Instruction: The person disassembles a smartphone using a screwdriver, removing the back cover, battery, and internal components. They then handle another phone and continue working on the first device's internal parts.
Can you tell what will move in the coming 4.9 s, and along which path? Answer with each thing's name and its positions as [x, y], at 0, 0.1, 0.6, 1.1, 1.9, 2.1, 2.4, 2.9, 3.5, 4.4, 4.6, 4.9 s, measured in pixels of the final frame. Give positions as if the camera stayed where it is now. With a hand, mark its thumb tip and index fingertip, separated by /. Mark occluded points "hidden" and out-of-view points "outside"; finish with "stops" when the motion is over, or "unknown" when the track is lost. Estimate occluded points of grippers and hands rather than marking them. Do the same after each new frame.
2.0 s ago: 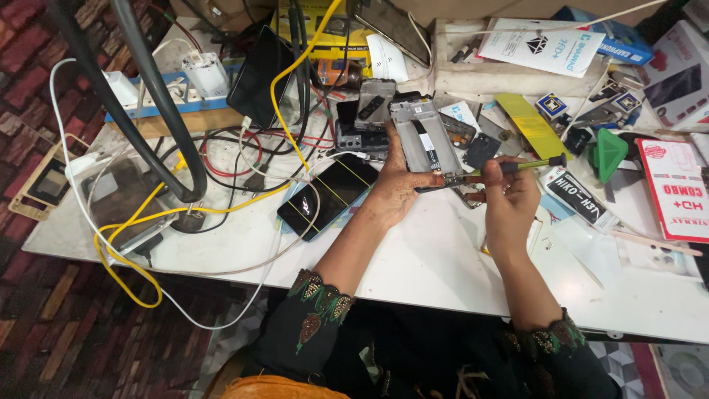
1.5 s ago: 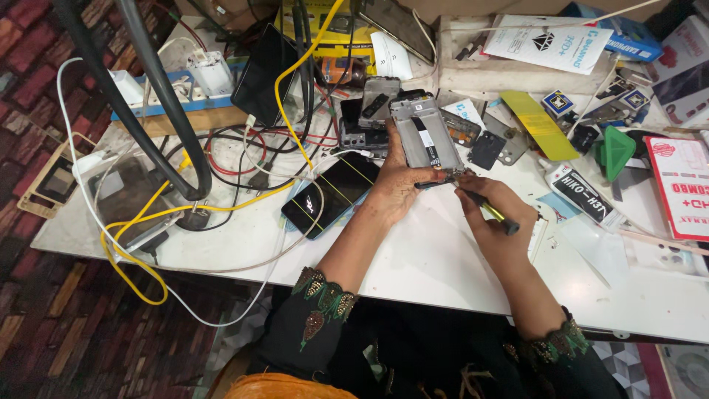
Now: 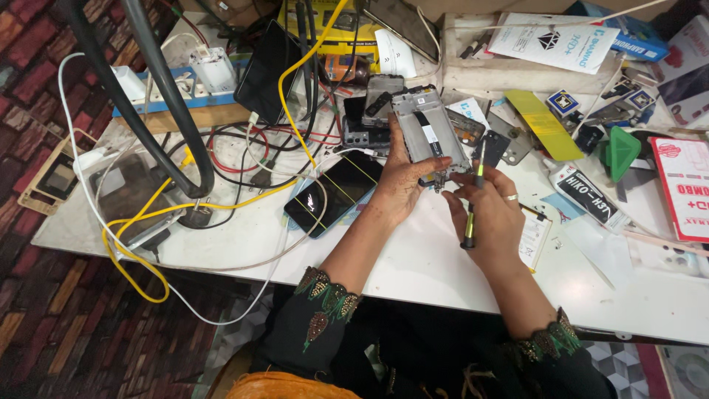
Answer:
grey phone frame with screen: [429, 133] [429, 132] [425, 132] [394, 115] [398, 114] [401, 116] [402, 117] [402, 117] [401, 118] [420, 126] [433, 133] [437, 134]
green and black screwdriver: [476, 194] [475, 194] [459, 201] [472, 202] [508, 207] [514, 190] [499, 186] [500, 180] [535, 181] [607, 262] [586, 253] [567, 250]
phone motherboard: [471, 185] [471, 185] [471, 185] [471, 185] [471, 185] [470, 184] [469, 183] [467, 183] [473, 180] [535, 244] [522, 235] [516, 230]
small charging board with antenna wire: [440, 182] [441, 182] [441, 183] [439, 183] [409, 224] [409, 224] [409, 224] [409, 224] [408, 226] [446, 252] stops
left hand: [446, 166]/[395, 113] [443, 164]/[394, 114] [440, 164]/[391, 113] [420, 131]/[357, 100] [419, 134]/[357, 96] [424, 136]/[360, 95] [426, 139]/[362, 94] [425, 138]/[364, 96] [422, 135]/[362, 98] [434, 145]/[389, 102] [442, 149]/[405, 106] [443, 149]/[415, 108]
right hand: [453, 193]/[461, 194] [457, 195]/[461, 192] [439, 195]/[449, 188] [450, 196]/[456, 193] [480, 204]/[492, 186] [480, 194]/[506, 171] [471, 202]/[501, 168] [476, 200]/[499, 164] [501, 190]/[521, 165] [557, 263]/[590, 244] [552, 261]/[577, 236] [530, 248]/[562, 235]

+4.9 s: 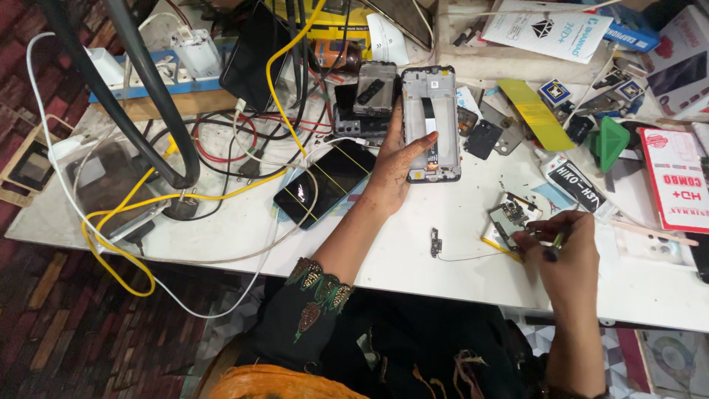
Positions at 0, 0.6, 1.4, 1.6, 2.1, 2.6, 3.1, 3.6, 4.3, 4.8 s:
grey phone frame with screen: [431, 123] [440, 126] [457, 115] [475, 109] [478, 112] [478, 112] [484, 109] [488, 109] [483, 110] [482, 112]
green and black screwdriver: [557, 239] [540, 187] hidden hidden hidden hidden hidden hidden hidden hidden
black phone with rubber bands: [325, 184] [325, 184] [325, 184] [325, 184] [343, 172] [345, 177] [347, 182] [364, 189] [370, 155] [478, 151]
left hand: [437, 138]/[409, 96] [434, 129]/[417, 92] [419, 121]/[442, 101] [432, 126]/[440, 102] [352, 190]/[341, 175] [353, 201]/[322, 161] [355, 191]/[326, 146] [342, 203]/[342, 175] [358, 160]/[348, 129] [458, 199]/[425, 98]
right hand: [522, 238]/[553, 224] [495, 177]/[534, 169] [444, 138]/[485, 129] [485, 129]/[486, 130] [509, 121]/[464, 109] [509, 124]/[467, 114] [515, 122]/[473, 108] [517, 123]/[477, 108] [510, 122]/[470, 116] [504, 125]/[476, 118]

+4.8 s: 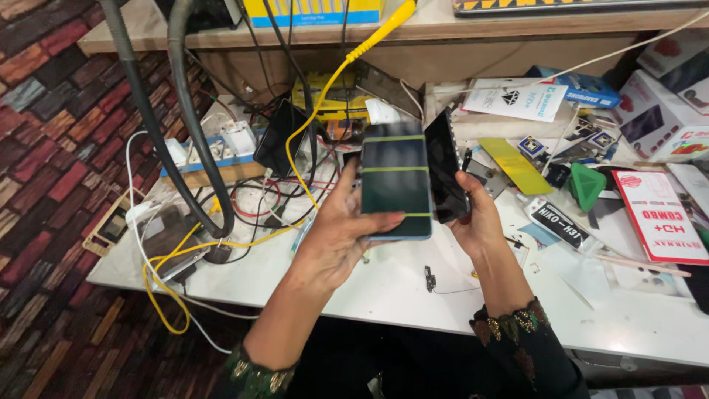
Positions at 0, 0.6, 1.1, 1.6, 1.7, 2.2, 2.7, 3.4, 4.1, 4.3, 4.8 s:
grey phone frame with screen: [446, 166] [442, 174] [443, 176] [446, 179] [446, 178] [444, 173] [437, 169] [421, 172] [408, 184] stops
green and black screwdriver: hidden hidden hidden hidden hidden hidden hidden [443, 163] [422, 190] [422, 191] [443, 194]
black phone with rubber bands: [395, 181] [479, 47] [513, 17] [519, 14] [522, 12] hidden hidden hidden hidden hidden hidden
left hand: [398, 219]/[379, 155] [484, 69]/[468, 40] [513, 28]/outside [531, 19]/[513, 5] [530, 17]/[514, 16] [463, 76]/[457, 55] [400, 179]/[403, 170] [389, 167]/[405, 172] [407, 185]/[414, 181] [408, 183]/[415, 182] [403, 177]/[411, 180]
right hand: [463, 175]/[444, 172] [457, 177]/[434, 174] [457, 180]/[437, 178] [460, 177]/[441, 177] [460, 178]/[443, 177] [457, 175]/[442, 175] [453, 177]/[438, 174] [432, 182]/[431, 183] [412, 200]/[429, 191] [410, 199]/[429, 192] [423, 187]/[446, 185]

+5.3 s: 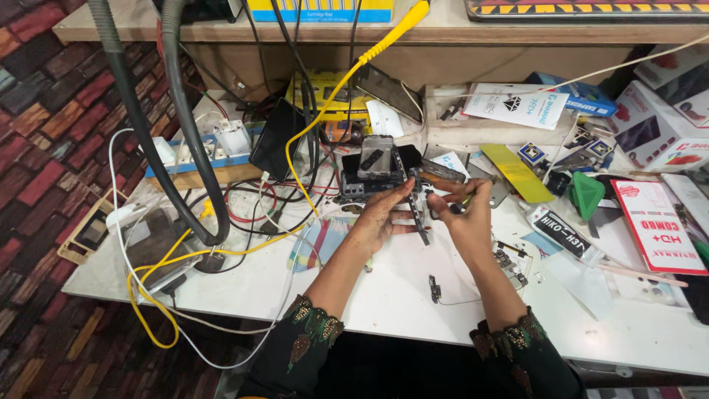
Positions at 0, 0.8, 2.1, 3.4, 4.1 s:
grey phone frame with screen: [418, 205] [420, 194] [441, 209] [421, 199] [395, 183]
green and black screwdriver: [465, 203] [474, 200] [490, 201] [479, 198] [481, 199]
left hand: [408, 183]/[418, 191] [422, 194]/[426, 187] [452, 192]/[407, 167] [421, 189]/[420, 183] [379, 162]/[402, 174]
right hand: [432, 196]/[464, 191] [463, 180]/[468, 185] [485, 181]/[485, 186] [472, 176]/[473, 183] [473, 178]/[467, 187]

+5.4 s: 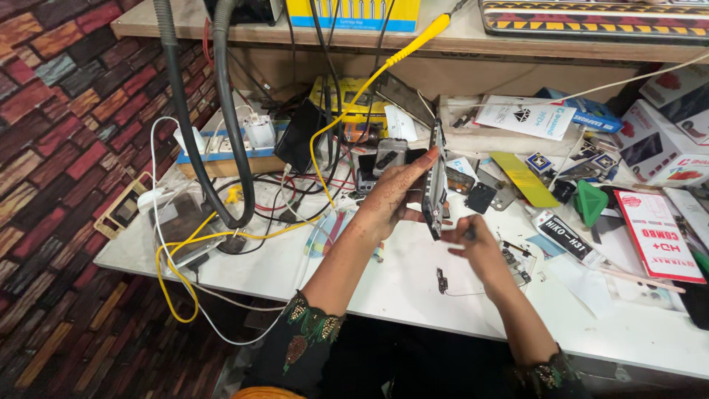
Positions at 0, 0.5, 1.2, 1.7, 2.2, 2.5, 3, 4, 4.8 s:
grey phone frame with screen: [435, 181] [435, 186] [438, 193] [428, 189] [430, 188] [432, 192] [439, 195] [422, 188] [422, 182]
green and black screwdriver: [471, 233] [463, 244] [476, 207] [478, 207] [470, 208] [468, 204] [468, 204] [478, 207] [466, 214]
left hand: [430, 153]/[443, 177] [430, 159]/[445, 179] [430, 179]/[444, 189] [425, 179]/[430, 185] [431, 187]/[432, 186] [435, 190]/[434, 182] [440, 194]/[437, 186] [400, 178]/[424, 178] [404, 175]/[430, 174]
right hand: [463, 231]/[460, 227] [456, 228]/[465, 216] [469, 194]/[478, 189] [468, 192]/[473, 194] [453, 200]/[466, 202] [448, 205]/[461, 204] [446, 207]/[462, 202] [450, 209]/[474, 200] [440, 218]/[461, 206]

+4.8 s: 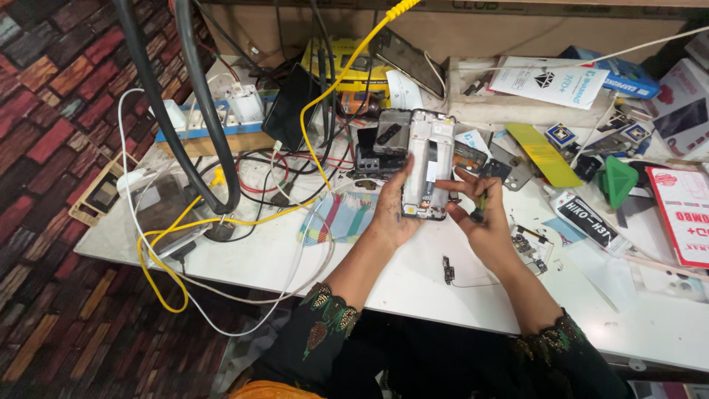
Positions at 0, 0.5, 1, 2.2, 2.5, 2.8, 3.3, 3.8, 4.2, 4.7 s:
grey phone frame with screen: [429, 165] [424, 161] [418, 156] [421, 158] [425, 160] [425, 159] [428, 161] [429, 164] stops
green and black screwdriver: [480, 207] [485, 209] [498, 208] [483, 220] [471, 223] [456, 238] stops
left hand: [407, 157]/[439, 156] [425, 190]/[431, 169] [421, 190]/[432, 153] [426, 194]/[437, 160] [428, 192]/[440, 160] [428, 194]/[439, 161] [431, 194]/[442, 163] [434, 193]/[437, 175] [442, 193]/[441, 176] [440, 193]/[442, 175]
right hand: [448, 207]/[474, 195] [454, 212]/[476, 198] [465, 197]/[493, 195] [473, 232]/[477, 230] [475, 237]/[469, 225] [478, 239]/[470, 225] [487, 191]/[485, 181] [462, 179]/[458, 152] [462, 193]/[454, 151] [456, 184]/[454, 152]

